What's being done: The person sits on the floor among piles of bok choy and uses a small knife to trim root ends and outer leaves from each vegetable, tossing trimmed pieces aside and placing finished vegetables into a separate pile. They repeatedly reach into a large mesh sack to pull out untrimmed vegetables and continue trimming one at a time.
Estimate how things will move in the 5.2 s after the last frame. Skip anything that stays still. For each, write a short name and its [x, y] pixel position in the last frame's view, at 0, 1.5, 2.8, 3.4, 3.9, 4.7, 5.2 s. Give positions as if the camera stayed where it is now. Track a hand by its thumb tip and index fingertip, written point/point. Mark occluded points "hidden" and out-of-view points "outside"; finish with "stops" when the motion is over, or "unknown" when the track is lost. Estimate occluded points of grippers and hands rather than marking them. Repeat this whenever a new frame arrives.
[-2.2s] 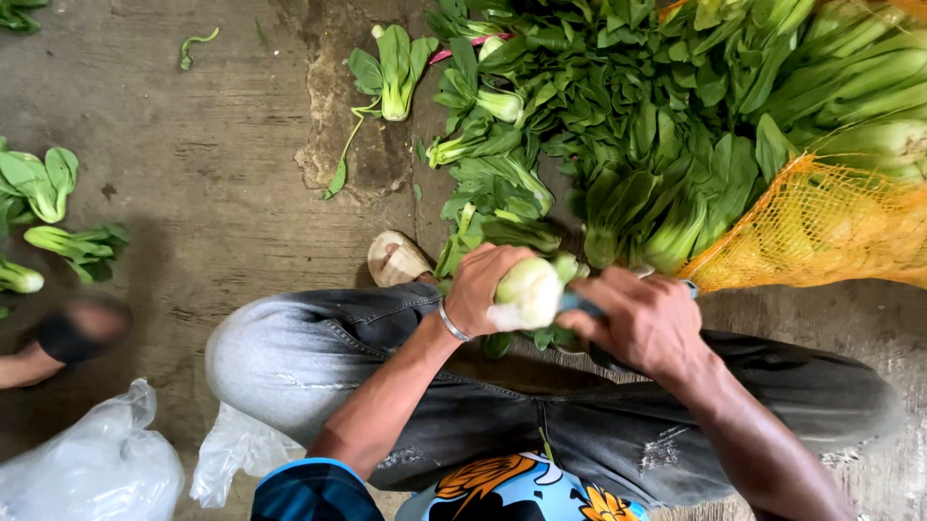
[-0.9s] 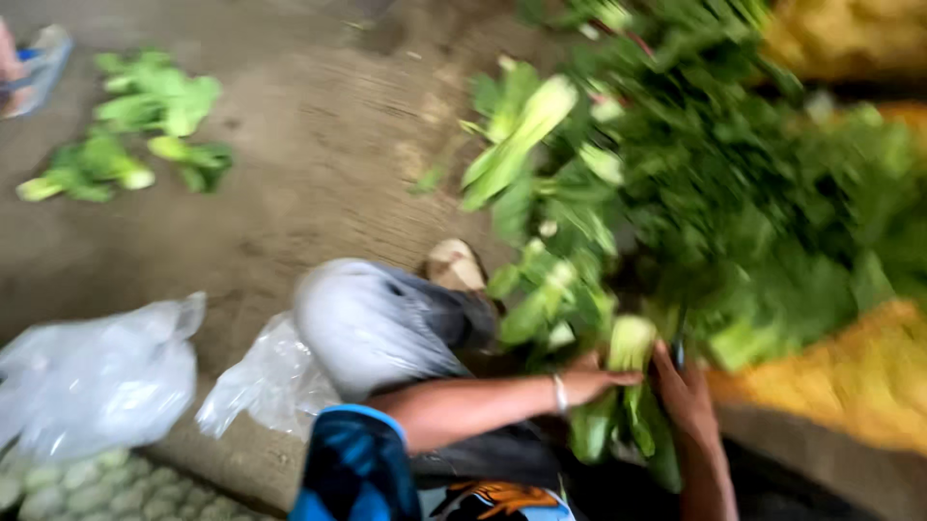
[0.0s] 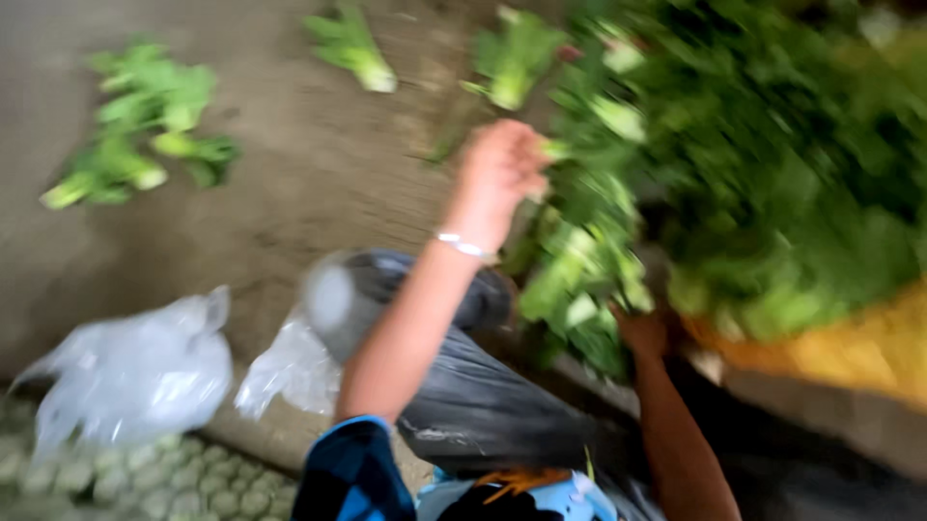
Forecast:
small knife with blue handle: hidden [704, 383] [658, 398] [715, 337] [677, 343] [674, 363] [673, 381]
bok choy with round green base: hidden [614, 290] [630, 354] [621, 334] hidden hidden hidden
large leafy bok choy: hidden [718, 281] [718, 281] [718, 281] [718, 281] [606, 261] [596, 241]
left hand: [512, 126]/[523, 131] [622, 324]/[632, 257] [630, 402]/[650, 327] [624, 291]/[632, 299] [321, 49]/[363, 48] [578, 210]/[627, 228] [627, 285]/[603, 212]
right hand: [598, 286]/[664, 282] [696, 402]/[725, 405] [641, 411]/[686, 411] [722, 326]/[695, 325] [660, 328]/[675, 327] [620, 366]/[638, 334] [668, 398]/[696, 374]

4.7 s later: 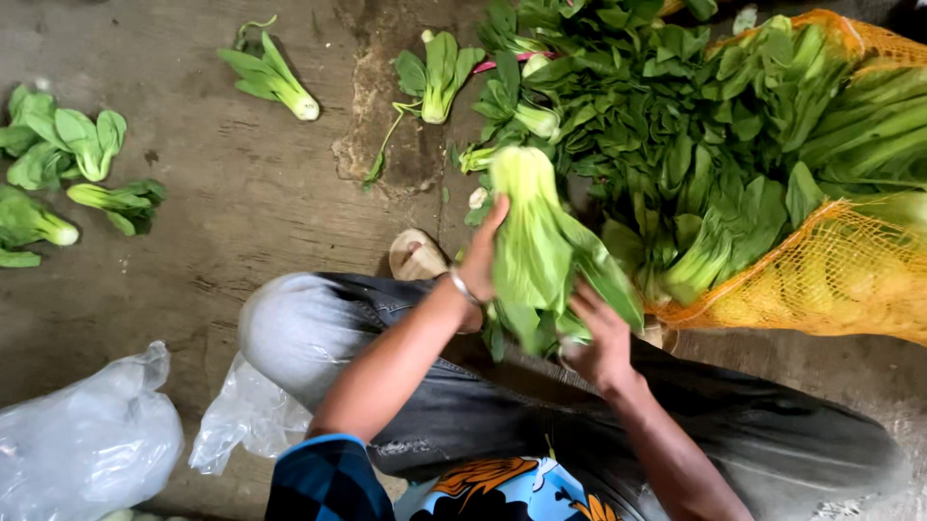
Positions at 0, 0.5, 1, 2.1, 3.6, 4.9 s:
small knife with blue handle: [605, 318] [602, 330] [594, 321] hidden hidden [703, 259]
large leafy bok choy: [536, 239] [523, 221] [554, 293] [592, 311] hidden hidden
bok choy with thick bulb: hidden [702, 264] [702, 264] [702, 264] hidden [663, 277]
left hand: [502, 193]/[548, 205] [553, 253]/[523, 192] [551, 346]/[580, 282] [581, 271]/[589, 270] [496, 177]/[490, 167] [546, 232]/[536, 209]
right hand: [561, 329]/[571, 297] [600, 345]/[619, 319] [602, 343]/[616, 315] [618, 298]/[626, 297] [689, 300]/[677, 262] [689, 291]/[706, 227]

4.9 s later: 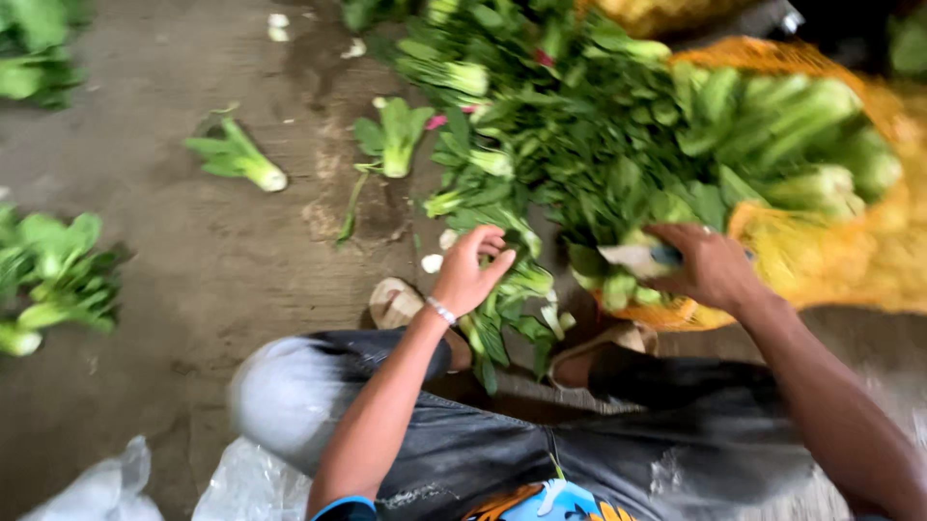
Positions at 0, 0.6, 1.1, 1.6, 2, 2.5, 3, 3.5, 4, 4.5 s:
small knife with blue handle: [656, 256] [588, 269] [583, 284] [602, 263] [588, 294] [569, 334] [587, 307] [624, 276] [626, 287] [628, 273]
bok choy with thick bulb: [626, 278] [528, 270] [538, 291] [531, 305] [528, 295] [532, 310] [538, 319] [531, 317] [548, 331] hidden
bok choy outer leaf: hidden hidden hidden [641, 349] [540, 218] hidden hidden hidden hidden hidden
left hand: [514, 255]/[501, 236] [545, 312]/[512, 243] [551, 325]/[519, 259] [532, 345]/[533, 277] [543, 338]/[525, 259] [539, 341]/[536, 279] [537, 360]/[540, 285] [535, 360]/[525, 252] [543, 288]/[537, 296] [41, 157]/[74, 80]
right hand: [651, 287]/[652, 228] [557, 288]/[557, 251] [544, 307]/[568, 260] [592, 286]/[587, 280] [587, 312]/[607, 280] [582, 351]/[588, 317] [596, 324]/[609, 302] [629, 279]/[636, 276] [633, 260]/[615, 281] [584, 290]/[576, 283]

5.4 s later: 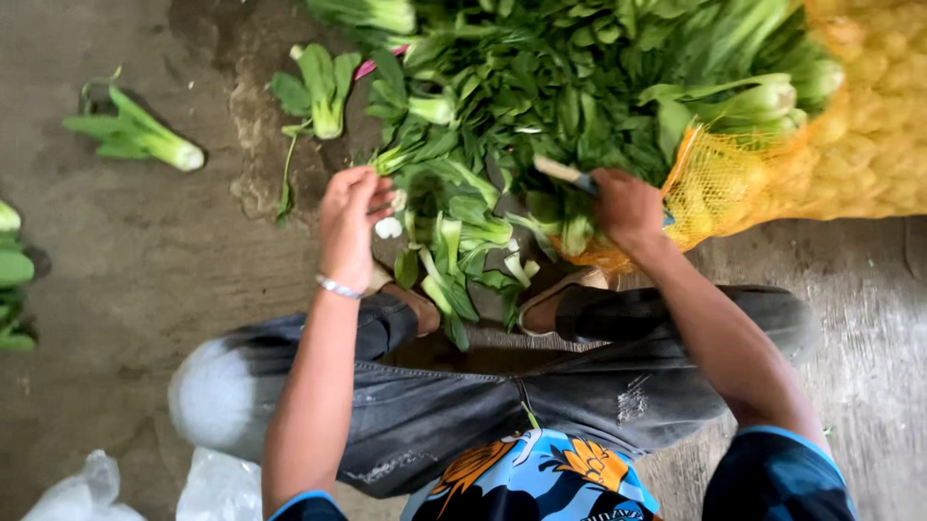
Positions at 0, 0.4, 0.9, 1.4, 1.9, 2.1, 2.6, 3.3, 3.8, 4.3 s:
small knife with blue handle: [582, 181] [652, 155] [515, 340] [538, 281] [496, 265] [499, 263] [544, 225] [580, 218] [603, 249] [542, 255]
bok choy with long broad leaves: hidden [535, 114] [460, 246] [446, 212] [464, 243] [463, 247] [454, 249] [499, 253] [275, 122] hidden
left hand: [367, 178]/[374, 173] [484, 237]/[510, 229] [414, 189]/[443, 172] [481, 240]/[435, 181] [486, 287]/[461, 214] [484, 285]/[459, 216] [480, 278]/[443, 216] [488, 218]/[501, 221] [184, 134]/[203, 131] [325, 186]/[318, 176]
right hand: [595, 197]/[594, 181] [587, 168]/[609, 143] [525, 340]/[515, 320] [548, 297]/[554, 260] [509, 279]/[508, 246] [513, 281]/[512, 247] [552, 242]/[558, 220] [591, 206]/[581, 215] [610, 226]/[595, 232] [549, 259]/[551, 254]

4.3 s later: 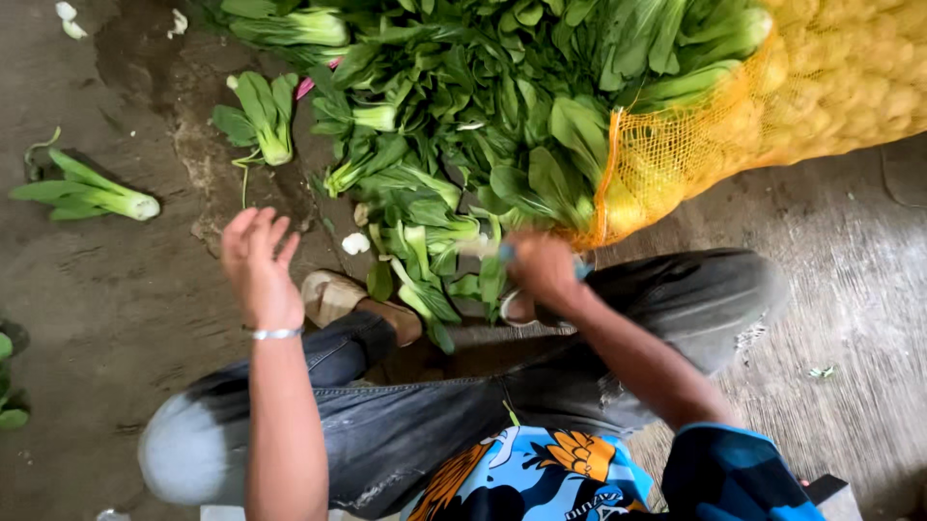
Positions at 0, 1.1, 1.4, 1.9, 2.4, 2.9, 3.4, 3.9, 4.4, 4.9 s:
small knife with blue handle: [504, 252] [604, 183] [508, 290] [449, 288] [434, 284] [451, 264] [450, 262] [456, 257] [492, 172] [508, 227]
bok choy with lobed base: hidden [547, 147] [448, 291] [397, 252] [406, 265] [409, 280] [405, 261] [417, 276] [398, 274] [448, 274]
left hand: [261, 224]/[254, 214] [417, 249]/[378, 207] [449, 290]/[424, 250] [432, 265]/[377, 229] [430, 281]/[383, 241] [438, 294]/[389, 260] [438, 277]/[374, 246] [443, 304]/[391, 250] [424, 301]/[398, 248] [447, 247]/[444, 259]
right hand: [512, 255]/[513, 249] [555, 183]/[572, 139] [473, 245]/[474, 232] [448, 301]/[441, 270] [434, 301]/[435, 272] [459, 265]/[458, 251] [413, 309]/[430, 228] [434, 311]/[430, 246] [460, 205]/[473, 146] [492, 238]/[484, 226]

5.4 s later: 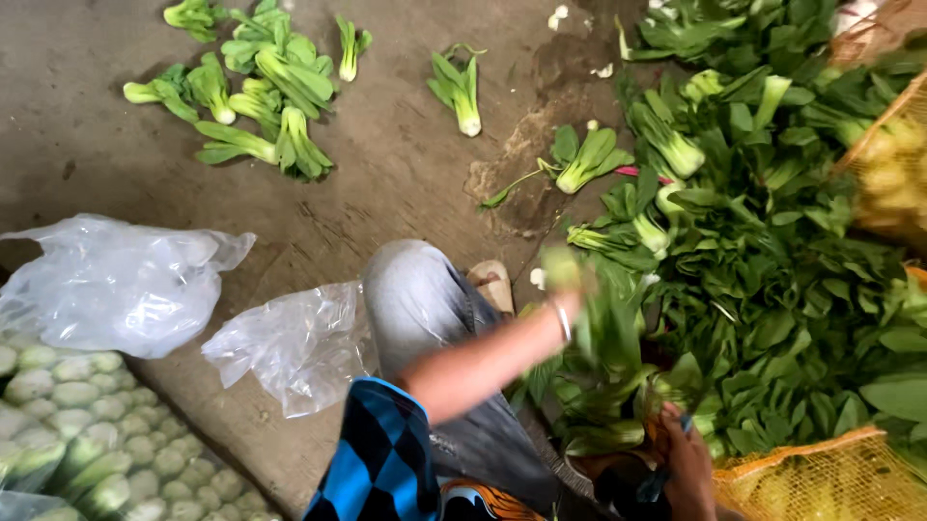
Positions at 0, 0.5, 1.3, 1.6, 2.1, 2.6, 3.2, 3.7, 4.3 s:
small knife with blue handle: [681, 427] [645, 417] [633, 432] [667, 454] [703, 439] [645, 378] [644, 394] [675, 399] [502, 236]
small bok choy: hidden hidden hidden [595, 381] [630, 319] [630, 341] [626, 361] [645, 361] [463, 173]
left hand: [599, 261]/[587, 260] [549, 179]/[559, 187] [579, 235]/[578, 232] [627, 322]/[624, 351] [645, 347]/[647, 294] [629, 356]/[638, 320] [633, 373]/[644, 343] [672, 382]/[661, 335] [626, 474]/[627, 433]
right hand: [666, 411]/[660, 399] [629, 412]/[651, 422] [623, 441]/[622, 415] [659, 464]/[647, 430] [679, 440]/[700, 409] [636, 387]/[666, 379] [634, 407]/[667, 397] [651, 394]/[655, 371] [480, 253]/[493, 223]

